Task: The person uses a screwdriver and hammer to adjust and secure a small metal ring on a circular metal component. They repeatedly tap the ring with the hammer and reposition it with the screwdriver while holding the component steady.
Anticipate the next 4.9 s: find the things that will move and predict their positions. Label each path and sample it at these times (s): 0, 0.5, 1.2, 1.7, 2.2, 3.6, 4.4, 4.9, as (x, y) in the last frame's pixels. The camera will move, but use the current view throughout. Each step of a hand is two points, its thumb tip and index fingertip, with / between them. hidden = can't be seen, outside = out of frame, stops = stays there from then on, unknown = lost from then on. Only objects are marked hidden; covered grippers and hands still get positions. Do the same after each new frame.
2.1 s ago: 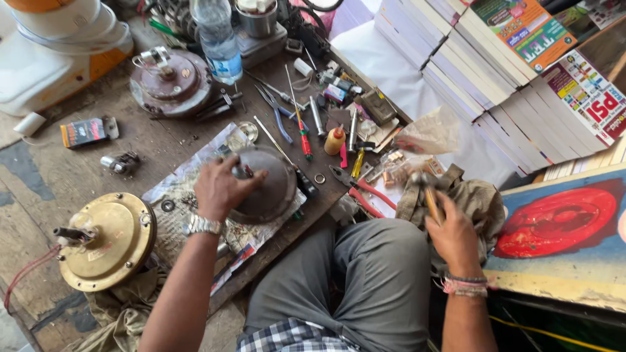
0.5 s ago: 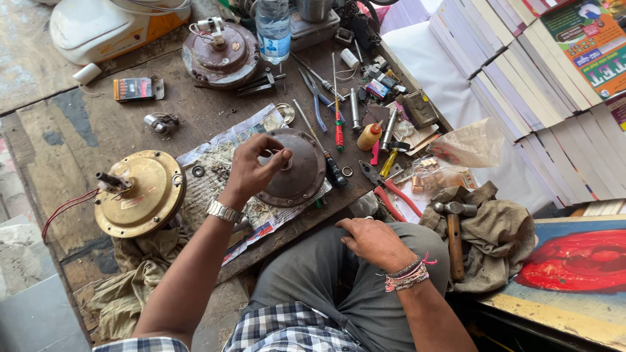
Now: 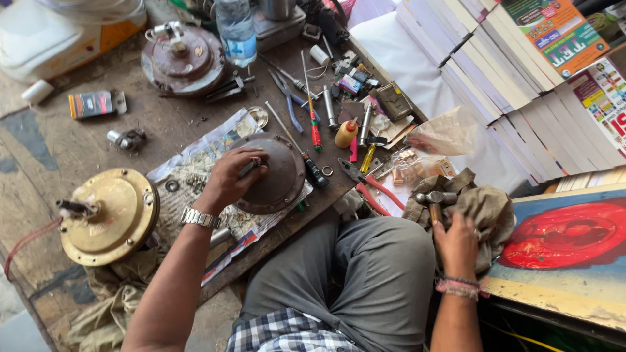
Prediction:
ball-peen hammer with wooden handle: (437, 215) (444, 214) (385, 203) (341, 193) (353, 202) (334, 213) (298, 247) (307, 224)
left hand: (266, 169)/(266, 155) (267, 166)/(267, 157) (241, 149)/(251, 153) (237, 153)/(248, 158) (265, 159)/(261, 158) (247, 144)/(254, 146) (232, 142)/(236, 149) (267, 162)/(266, 151)
right hand: (435, 218)/(449, 209) (437, 221)/(454, 206) (374, 211)/(362, 204) (330, 199)/(325, 203) (340, 197)/(340, 203) (320, 211)/(322, 201) (291, 237)/(299, 220) (297, 229)/(306, 220)

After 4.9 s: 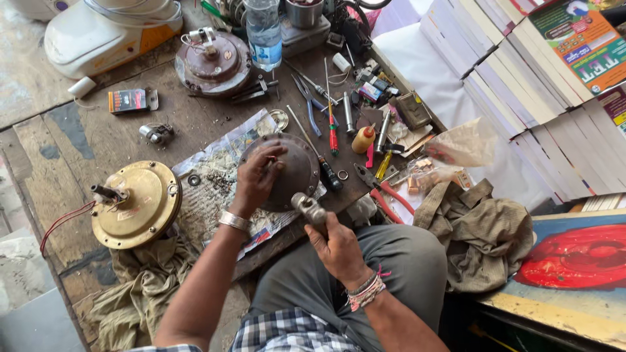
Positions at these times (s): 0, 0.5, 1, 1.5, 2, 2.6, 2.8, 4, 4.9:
ball-peen hammer with wooden handle: (317, 221) (325, 216) (334, 209) (357, 195) (344, 203) (345, 203) (344, 205) (355, 193) (340, 206)
dark brown round fan motor housing: (280, 173) (281, 175) (280, 174) (282, 182) (282, 176) (281, 173) (281, 173) (282, 186) (274, 178)
left hand: (282, 163)/(281, 152) (288, 166)/(267, 159) (279, 161)/(280, 155) (271, 162)/(276, 156) (275, 156)/(272, 156) (282, 168)/(281, 156) (284, 161)/(277, 158) (265, 162)/(271, 160) (276, 169)/(269, 158)
right hand: (308, 229)/(317, 221) (315, 221)/(321, 214) (324, 211)/(325, 214) (364, 194)/(351, 203) (341, 200)/(334, 208) (340, 202)/(333, 210) (338, 202)/(334, 209) (352, 193)/(346, 203) (337, 202)/(331, 210)

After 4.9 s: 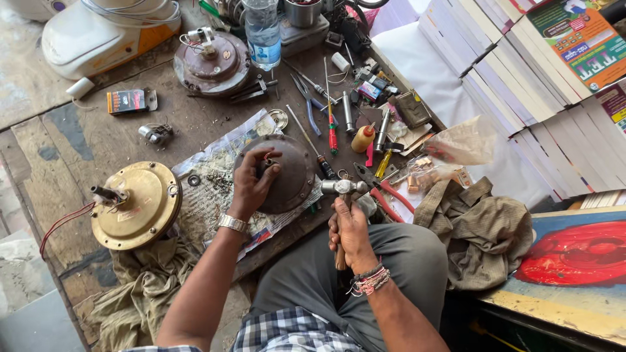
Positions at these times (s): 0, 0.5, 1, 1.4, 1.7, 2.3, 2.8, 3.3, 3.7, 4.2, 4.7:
ball-peen hammer with wooden handle: (343, 202) (342, 201) (347, 199) (351, 198) (346, 203) (466, 225) (470, 231) (470, 231) (470, 231) (470, 231) (463, 218)
dark brown round fan motor housing: (277, 174) (276, 171) (277, 172) (276, 177) (283, 181) (291, 187) (289, 199) (307, 221) (317, 211) (318, 216) (293, 202)
left hand: (279, 165)/(272, 154) (281, 161)/(271, 159) (275, 157)/(276, 154) (265, 156)/(269, 152) (270, 159)/(274, 157) (287, 163)/(285, 156) (275, 162)/(278, 177) (224, 132)/(256, 177) (214, 95)/(259, 154) (273, 135)/(288, 179) (287, 151)/(286, 174)
right hand: (340, 199)/(333, 207) (337, 200)/(331, 208) (345, 195)/(337, 204) (353, 195)/(341, 205) (343, 199)/(334, 212) (452, 221)/(470, 208) (390, 210)/(376, 198) (310, 201)/(289, 189) (313, 194)/(299, 176) (313, 194)/(302, 176) (446, 204)/(454, 198)

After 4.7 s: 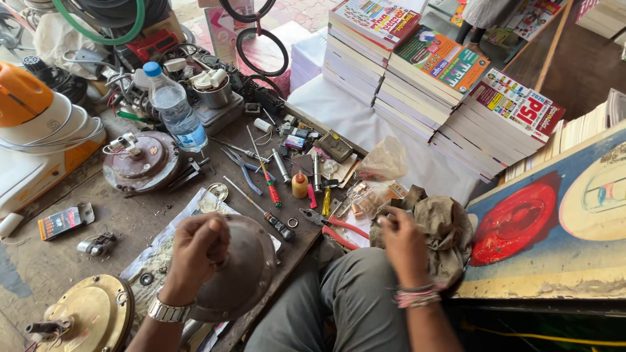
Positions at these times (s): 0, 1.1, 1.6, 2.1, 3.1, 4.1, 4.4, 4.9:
ball-peen hammer with wooden handle: (395, 231) (331, 298) (307, 272) (398, 243) stops
dark brown round fan motor housing: (232, 268) (219, 242) (215, 242) (222, 253) (219, 253) (227, 255) (231, 249) (217, 258)
left hand: (212, 223)/(220, 243) (117, 169)/(153, 200) (122, 176)/(147, 210) (173, 180)/(182, 214) (201, 209)/(209, 231) (202, 216)/(214, 233) (209, 223)/(214, 227) (227, 256)/(189, 238)
right hand: (383, 221)/(390, 213) (312, 306)/(311, 307) (299, 282)/(307, 281) (397, 248)/(408, 234) (242, 291)/(242, 288) (258, 336)/(255, 331) (257, 336)/(255, 325) (281, 232)/(286, 220)

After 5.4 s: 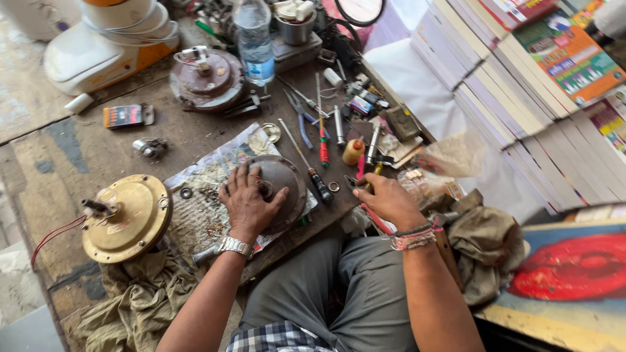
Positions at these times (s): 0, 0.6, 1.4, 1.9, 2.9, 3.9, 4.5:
long black-handled screwdriver: (310, 170) (310, 170) (310, 170) (310, 170) (310, 170) (362, 135) (370, 137)
left hand: (285, 193)/(255, 167) (287, 193)/(258, 167) (288, 192)/(259, 166) (288, 192)/(260, 167) (283, 195)/(267, 160) (282, 185)/(254, 158) (282, 184)/(253, 159)
right hand: (354, 190)/(360, 185) (362, 186)/(368, 183) (363, 187)/(369, 185) (363, 188)/(369, 184) (337, 191)/(342, 181) (346, 169)/(345, 147) (355, 168)/(361, 144)

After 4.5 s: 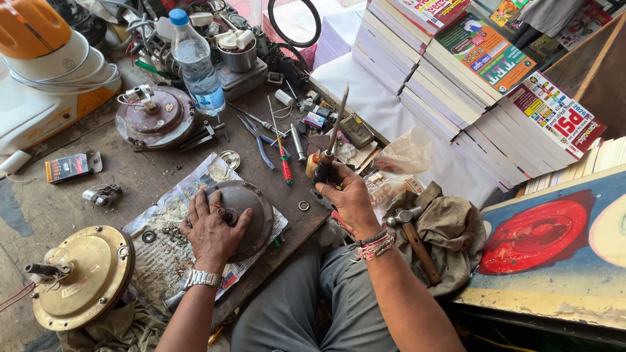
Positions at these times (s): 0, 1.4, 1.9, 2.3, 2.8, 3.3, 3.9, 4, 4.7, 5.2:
long black-handled screwdriver: (328, 154) (311, 201) (307, 207) (296, 210) (281, 191) (323, 192) (293, 183) (288, 183) (298, 187) (284, 186)
right hand: (317, 187)/(319, 163) (299, 216)/(298, 202) (300, 215)/(299, 207) (296, 222)/(295, 210) (289, 211)/(293, 191) (329, 199)/(332, 187) (286, 190)/(286, 164) (281, 191)/(279, 163) (287, 195)/(289, 167) (280, 205)/(283, 165)

